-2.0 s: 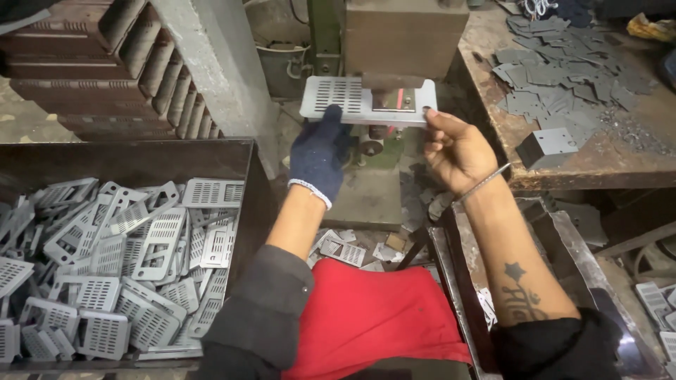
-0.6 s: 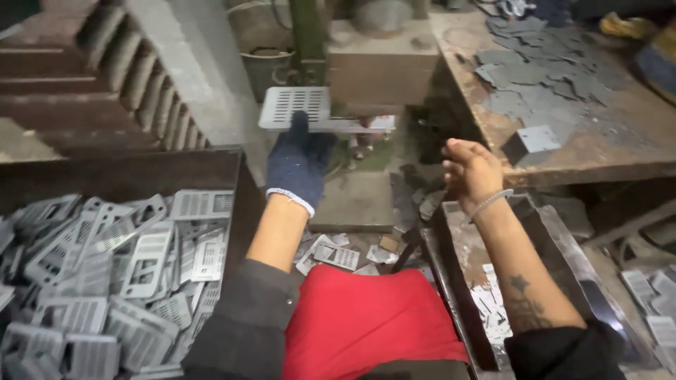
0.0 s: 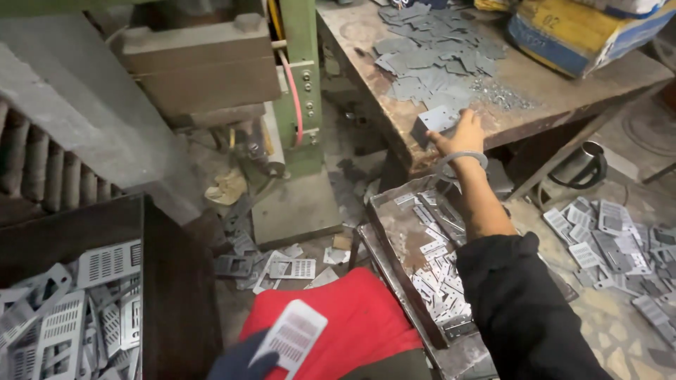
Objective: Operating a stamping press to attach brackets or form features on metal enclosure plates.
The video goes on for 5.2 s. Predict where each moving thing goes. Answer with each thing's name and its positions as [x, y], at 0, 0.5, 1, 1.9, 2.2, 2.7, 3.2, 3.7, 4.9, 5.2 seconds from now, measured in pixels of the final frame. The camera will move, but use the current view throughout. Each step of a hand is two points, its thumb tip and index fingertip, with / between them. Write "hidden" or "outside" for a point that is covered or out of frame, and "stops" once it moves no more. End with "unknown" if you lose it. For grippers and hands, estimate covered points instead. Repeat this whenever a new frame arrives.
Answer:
slotted metal enclosure plate: [283, 346] [279, 299] [318, 204] [326, 214] [327, 213] [327, 213] [328, 208] [326, 205] [272, 150] [267, 150]
small square metal cover: [438, 118] [417, 114] [313, 226] [319, 239] [318, 238] [318, 238] [317, 235] [315, 233] [261, 163] [257, 165]
left hand: [269, 332]/[267, 330] [254, 332]/[260, 323] [293, 241]/[302, 225] [293, 248]/[304, 235] [293, 249]/[303, 236] [292, 248]/[301, 233] [290, 244]/[300, 226] [288, 243]/[298, 226] [235, 177]/[241, 170] [245, 193]/[233, 167]
right hand: [429, 136]/[463, 112] [408, 131]/[440, 114] [331, 247]/[341, 196] [354, 218]/[351, 211] [353, 220]/[351, 212] [353, 218]/[353, 211] [357, 211]/[355, 204] [354, 210]/[353, 202] [306, 132]/[300, 127] [306, 131]/[301, 127]

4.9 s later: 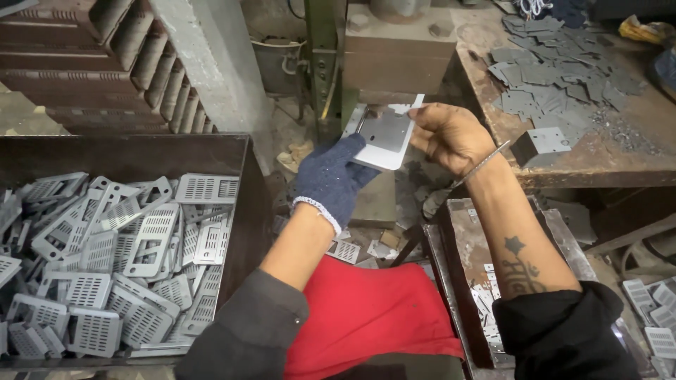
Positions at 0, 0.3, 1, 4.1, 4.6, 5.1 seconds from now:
left hand: [354, 139]/[357, 136] [363, 154]/[353, 130] [370, 146]/[366, 128] [184, 237]/[176, 238] [217, 272]/[213, 264] [188, 281]/[183, 261]

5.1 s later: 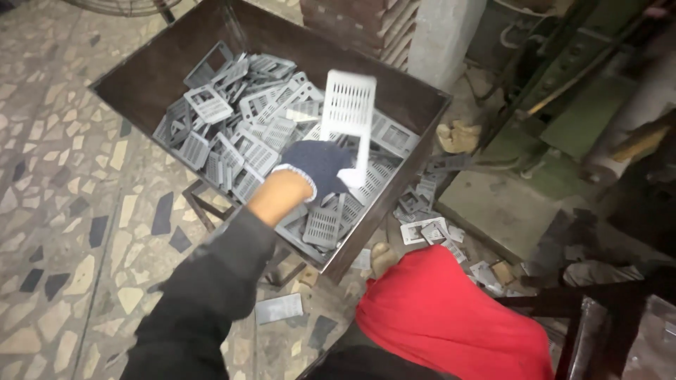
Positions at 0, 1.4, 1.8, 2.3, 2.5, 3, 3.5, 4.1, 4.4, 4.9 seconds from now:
slotted metal enclosure plate: [346, 127] [478, 129] [478, 162] [497, 278] [509, 301] [521, 312] [519, 307] stops
small metal hinge: hidden hidden hidden hidden outside [549, 361] [544, 354] [546, 353] [540, 348] [538, 326]
left hand: [344, 195]/[346, 174] [487, 129]/[471, 110] [467, 174]/[477, 158] [485, 280]/[491, 266] [498, 300]/[506, 288] [506, 317]/[517, 300] [504, 314]/[513, 298] [500, 313]/[509, 298] [500, 314]/[510, 297] [503, 314]/[509, 303]
right hand: [612, 350]/[592, 330] [534, 294]/[535, 273] outside outside outside [561, 359]/[553, 347] [552, 356]/[547, 337] [553, 355]/[553, 334] [550, 351]/[553, 331] [514, 339]/[520, 329]

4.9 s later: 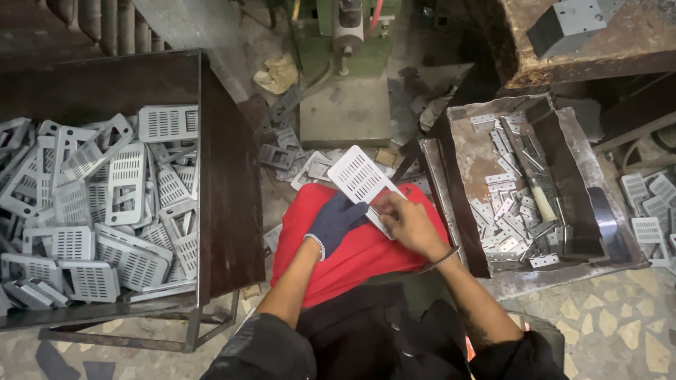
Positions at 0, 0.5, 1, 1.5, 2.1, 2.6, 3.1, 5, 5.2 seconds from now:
slotted metal enclosure plate: [369, 191] [350, 168] [333, 113] [323, 89] outside outside outside [311, 125] [323, 236]
small metal hinge: [386, 196] [368, 181] [357, 133] [356, 113] outside outside outside hidden hidden
small square metal cover: hidden hidden [594, 8] [594, 8] [594, 8] [594, 8] [594, 8] [587, 21] [583, 20]
left hand: [362, 206]/[365, 194] [343, 185]/[344, 172] [320, 141]/[321, 124] [311, 126]/[310, 105] outside outside outside [291, 122]/[292, 108] [313, 224]/[308, 206]
right hand: [384, 217]/[384, 206] [397, 189]/[410, 170] [393, 154]/[386, 148] [401, 137]/[392, 131] outside outside outside/[423, 3] [575, 34]/[629, 19] [562, 37]/[625, 16]

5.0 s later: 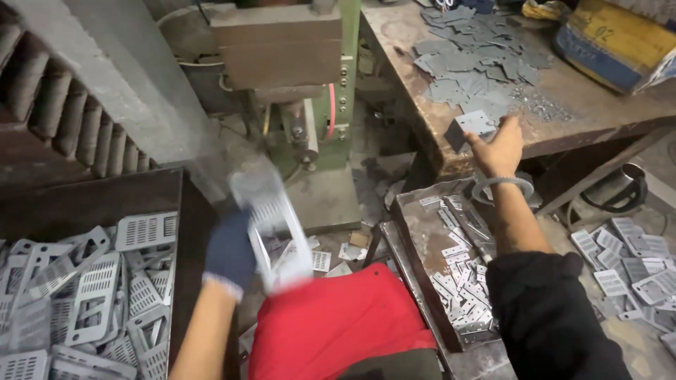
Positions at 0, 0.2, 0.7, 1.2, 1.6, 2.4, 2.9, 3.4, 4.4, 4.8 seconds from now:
slotted metal enclosure plate: [270, 224] [292, 328] [285, 328] [300, 333] [272, 284] [307, 245] [308, 237] [310, 235] [304, 140] [305, 143]
small metal hinge: hidden hidden hidden [289, 352] [264, 304] [288, 267] [288, 261] [289, 259] hidden hidden
small square metal cover: [475, 123] [473, 123] [473, 115] [337, 231] [296, 300] [306, 270] [306, 264] [308, 263] [308, 152] [309, 149]
left hand: [252, 224]/[253, 211] [281, 316]/[276, 298] [271, 364]/[265, 344] [278, 370]/[278, 360] [257, 330]/[269, 320] [286, 291]/[298, 275] [287, 285]/[295, 269] [286, 284]/[296, 269] [285, 172]/[295, 162] [286, 170]/[296, 160]
right hand: [468, 133]/[501, 122] [461, 135]/[499, 119] [462, 132]/[498, 119] [351, 249]/[367, 219] [315, 320]/[327, 274] [334, 249]/[329, 235] [333, 244]/[330, 231] [335, 243]/[332, 230] [336, 127]/[330, 123] [336, 123]/[335, 119]

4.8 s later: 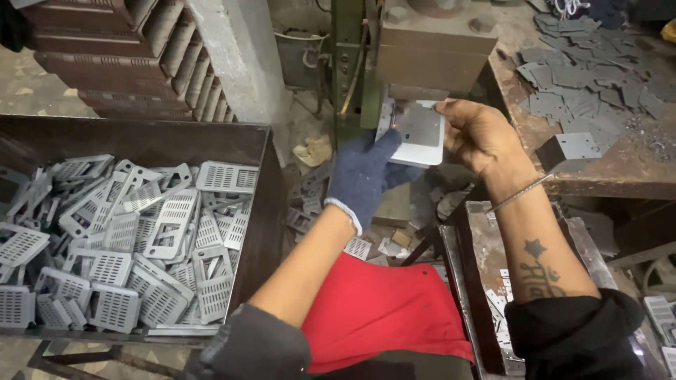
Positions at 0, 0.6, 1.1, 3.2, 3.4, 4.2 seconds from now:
slotted metal enclosure plate: hidden hidden hidden [232, 232] [219, 194] [390, 218]
left hand: [395, 137]/[403, 131] [402, 144]/[397, 125] [398, 139]/[390, 116] [218, 241]/[216, 234] [202, 207]/[207, 193] [375, 227]/[382, 217]
right hand: [444, 107]/[443, 103] [453, 103]/[457, 100] [448, 100]/[450, 95] unknown

